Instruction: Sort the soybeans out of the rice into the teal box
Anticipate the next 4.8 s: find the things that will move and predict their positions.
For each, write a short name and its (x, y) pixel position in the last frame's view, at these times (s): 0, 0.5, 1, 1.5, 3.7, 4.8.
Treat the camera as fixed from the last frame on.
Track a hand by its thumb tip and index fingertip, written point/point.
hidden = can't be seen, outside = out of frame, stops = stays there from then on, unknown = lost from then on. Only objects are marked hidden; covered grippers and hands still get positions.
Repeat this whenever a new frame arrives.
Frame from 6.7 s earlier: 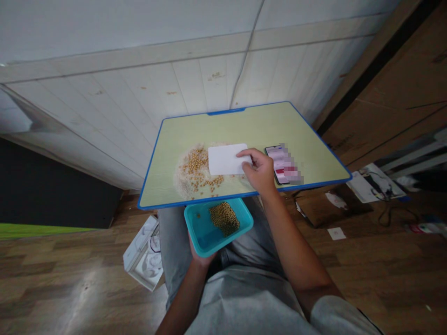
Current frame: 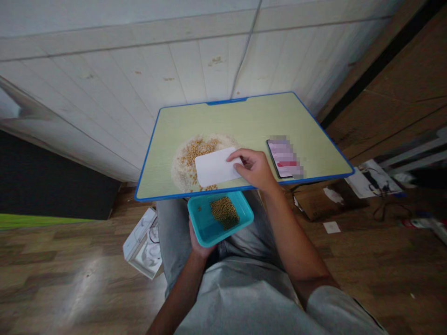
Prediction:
white card: (217, 167) (218, 165) (215, 166) (212, 168) (214, 164) (230, 159)
right hand: (236, 167)/(226, 163) (236, 166)/(227, 162) (233, 167)/(225, 164) (230, 169)/(223, 168) (232, 167)/(226, 166) (248, 157)/(241, 157)

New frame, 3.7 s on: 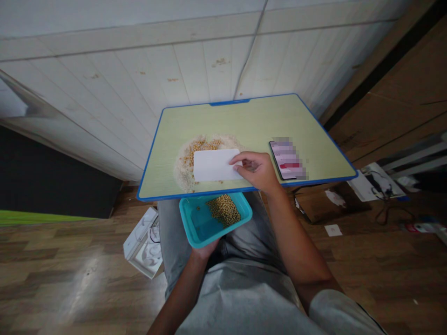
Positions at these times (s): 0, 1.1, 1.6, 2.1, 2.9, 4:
white card: (217, 165) (232, 160) (233, 159) (233, 159) (229, 162) (229, 163)
right hand: (234, 168)/(228, 166) (250, 158)/(244, 158) (251, 157)/(245, 158) (251, 157)/(245, 158) (248, 160)/(241, 160) (247, 160)/(240, 161)

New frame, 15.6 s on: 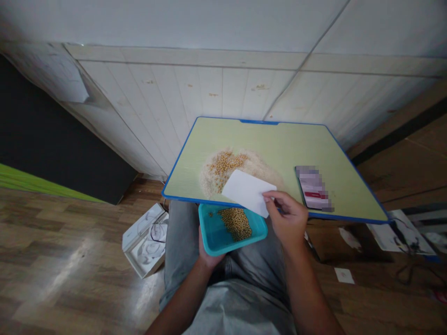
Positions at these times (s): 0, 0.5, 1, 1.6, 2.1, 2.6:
white card: (249, 193) (271, 186) (236, 194) (266, 176) (236, 181) (255, 172)
right hand: (266, 198)/(261, 197) (285, 194)/(281, 191) (255, 200)/(247, 199) (280, 183)/(276, 180) (254, 188)/(245, 187) (269, 179)/(264, 178)

